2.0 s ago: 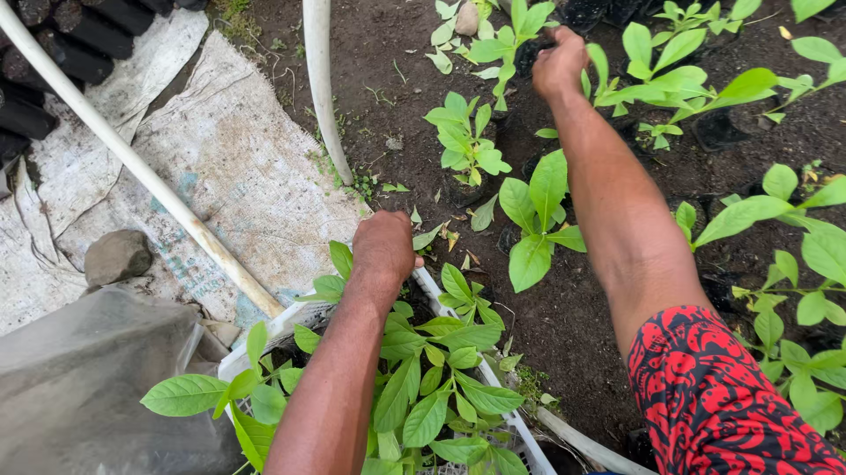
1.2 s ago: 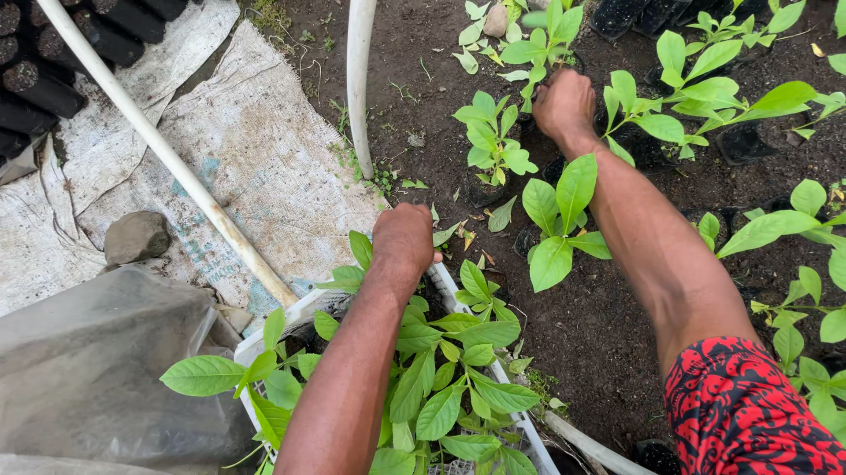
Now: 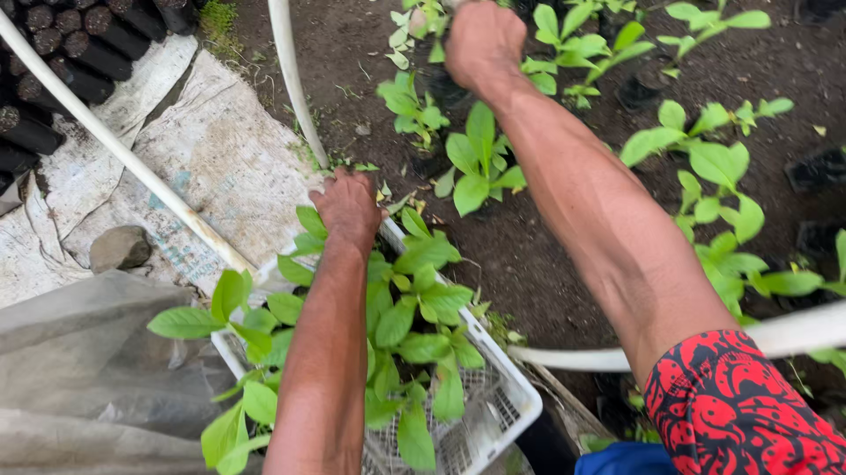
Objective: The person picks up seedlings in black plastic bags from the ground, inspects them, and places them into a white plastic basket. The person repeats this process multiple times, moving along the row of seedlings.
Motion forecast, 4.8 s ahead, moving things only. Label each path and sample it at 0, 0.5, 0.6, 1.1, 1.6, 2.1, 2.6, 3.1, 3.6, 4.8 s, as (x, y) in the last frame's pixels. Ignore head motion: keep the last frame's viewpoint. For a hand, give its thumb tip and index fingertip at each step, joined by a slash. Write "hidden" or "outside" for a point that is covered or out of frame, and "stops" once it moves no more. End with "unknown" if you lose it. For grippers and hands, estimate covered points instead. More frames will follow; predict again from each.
seedling in black plastic bag: (471, 136) (459, 278) (505, 361) outside (773, 455) (753, 438) (739, 428) (774, 444) outside (403, 440)
left hand: (384, 214)/(362, 190) (426, 305)/(428, 282) (459, 349)/(460, 325) (591, 422)/(597, 402) (642, 397)/(642, 380) (642, 366)/(636, 360) (633, 351)/(634, 345) (716, 435)/(702, 362) (715, 448)/(726, 384) (415, 424)/(366, 392)
right hand: (464, 45)/(471, 38) (464, 190)/(487, 177) (522, 248)/(540, 234) (796, 462)/(822, 461) (751, 396)/(752, 408) (730, 395)/(727, 390) (709, 389)/(708, 395) (742, 406)/(732, 416) (748, 423)/(754, 417) (570, 467)/(549, 441)

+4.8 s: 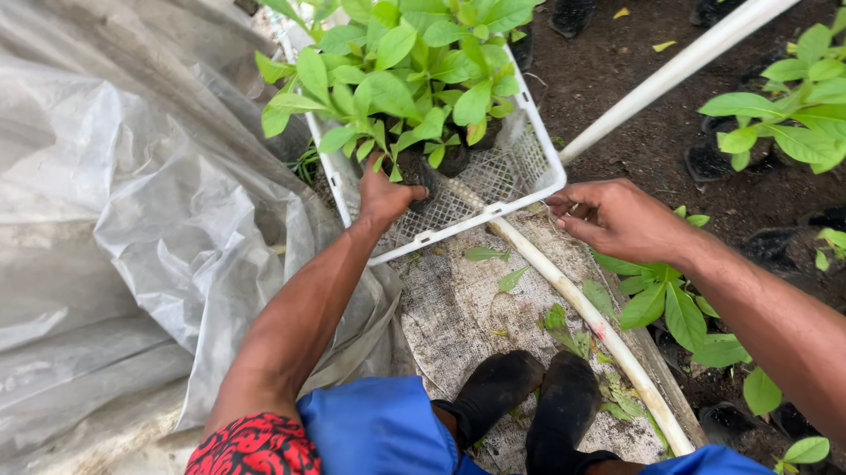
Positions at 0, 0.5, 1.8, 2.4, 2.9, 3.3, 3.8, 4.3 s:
seedling in black plastic bag: (412, 169) (414, 164) (428, 177) stops
seedling in black plastic bag: hidden hidden outside outside outside (801, 230) (677, 212) (461, 227)
left hand: (429, 189)/(396, 149) (428, 176)/(365, 147) (716, 255)/(675, 250) (780, 270)/(745, 253) (823, 364)/outside (777, 271)/(784, 205) (684, 252)/(674, 195) (479, 257)/(473, 194)
right hand: (559, 226)/(548, 206) (772, 267)/(760, 260) outside outside outside (801, 233)/(814, 229) (797, 237)/(839, 212) (524, 216)/(515, 206)

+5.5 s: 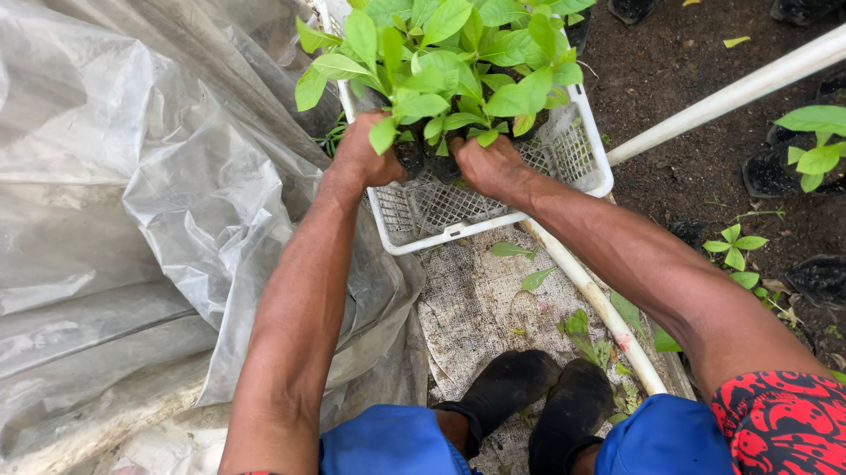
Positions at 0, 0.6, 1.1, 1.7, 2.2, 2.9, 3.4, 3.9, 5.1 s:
seedling in black plastic bag: (790, 180) (790, 180) (790, 180) (790, 180) (785, 178) (798, 216) (808, 191) (822, 194) (829, 193)
left hand: (408, 168)/(404, 132) (408, 180)/(391, 126) (399, 180)/(380, 125) (496, 229)/(447, 207) (676, 248)/(661, 224) (790, 271)/outside (822, 248)/(814, 156) (836, 261)/(824, 162) (829, 256)/(842, 142)
right hand: (469, 160)/(465, 150) (466, 197)/(465, 195) (469, 190)/(473, 196) (768, 237)/(762, 244) (823, 173)/(799, 184) outside/(844, 224) outside outside outside

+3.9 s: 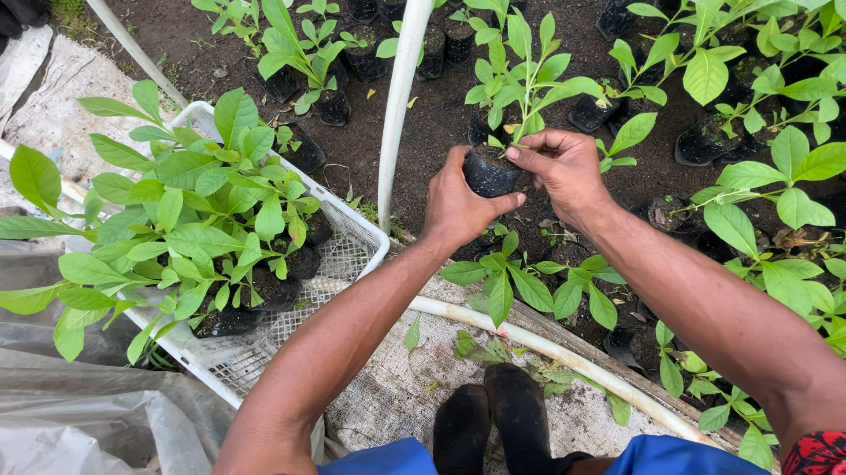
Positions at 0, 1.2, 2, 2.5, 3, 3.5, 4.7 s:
seedling in black plastic bag: (493, 168) (491, 166) (496, 169) (490, 171) (488, 170) (484, 175) (481, 214)
left hand: (521, 200)/(474, 153) (518, 200)/(467, 141) (527, 205)/(475, 145) (516, 203)/(467, 145) (515, 205)/(466, 147) (515, 211)/(466, 148) (456, 222)/(499, 184)
right hand: (514, 154)/(518, 148) (538, 127)/(547, 111) (543, 116)/(539, 112) (532, 112)/(535, 119) (531, 116)/(529, 120) (529, 118)/(526, 121) (557, 104)/(549, 86)

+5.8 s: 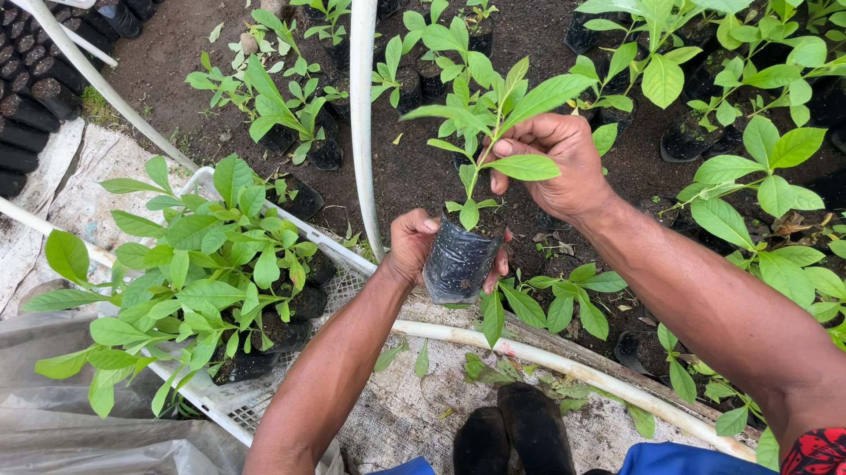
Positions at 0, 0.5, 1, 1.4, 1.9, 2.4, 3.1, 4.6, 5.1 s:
seedling in black plastic bag: (463, 251) (462, 247) (456, 239) (448, 239) (455, 227) (463, 222) (457, 221) (327, 299) (326, 285)
left hand: (429, 225)/(509, 238) (431, 221)/(510, 234) (428, 216)/(496, 215) (419, 217)/(491, 222) (434, 217)/(478, 194) (453, 218)/(473, 187) (453, 232)/(458, 178) (341, 347)/(334, 342) (358, 313)/(366, 308)
right hand: (502, 150)/(496, 145) (507, 145)/(498, 145) (486, 174)/(480, 162) (477, 184)/(469, 178) (470, 191)/(473, 188) (475, 190)/(482, 188) (481, 181)/(475, 166) (354, 311)/(340, 295) (335, 286)/(328, 279)

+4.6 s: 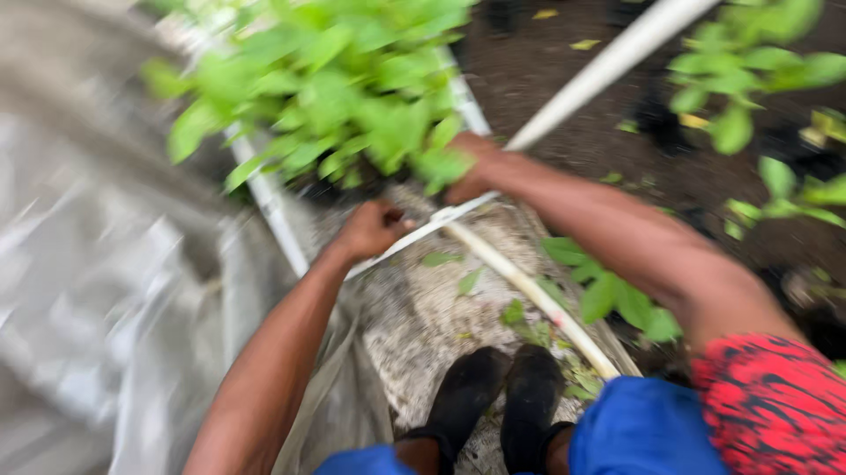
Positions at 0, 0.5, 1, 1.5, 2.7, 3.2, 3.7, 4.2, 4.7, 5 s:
seedling in black plastic bag: (443, 174) (467, 161) (483, 161) stops
seedling in black plastic bag: hidden (687, 140) (687, 140) (686, 140) (642, 162) (632, 176) (634, 189) (634, 192) (635, 197) (631, 199)
left hand: (407, 224)/(399, 215) (435, 202)/(441, 201) (479, 168)/(466, 184) (534, 192)/(520, 184) (659, 205)/(641, 145) (648, 201)/(645, 165) (632, 199)/(654, 176) (618, 181)/(682, 178) (617, 183)/(685, 190) (606, 191)/(662, 186)
right hand: (448, 199)/(441, 175) (460, 166)/(454, 154) (686, 149)/(677, 161) (711, 143)/(708, 134) (688, 169)/(693, 171) (666, 164)/(667, 157) (689, 165)/(687, 150) (687, 153)/(682, 157) (682, 172)/(682, 163) (671, 177)/(678, 167)

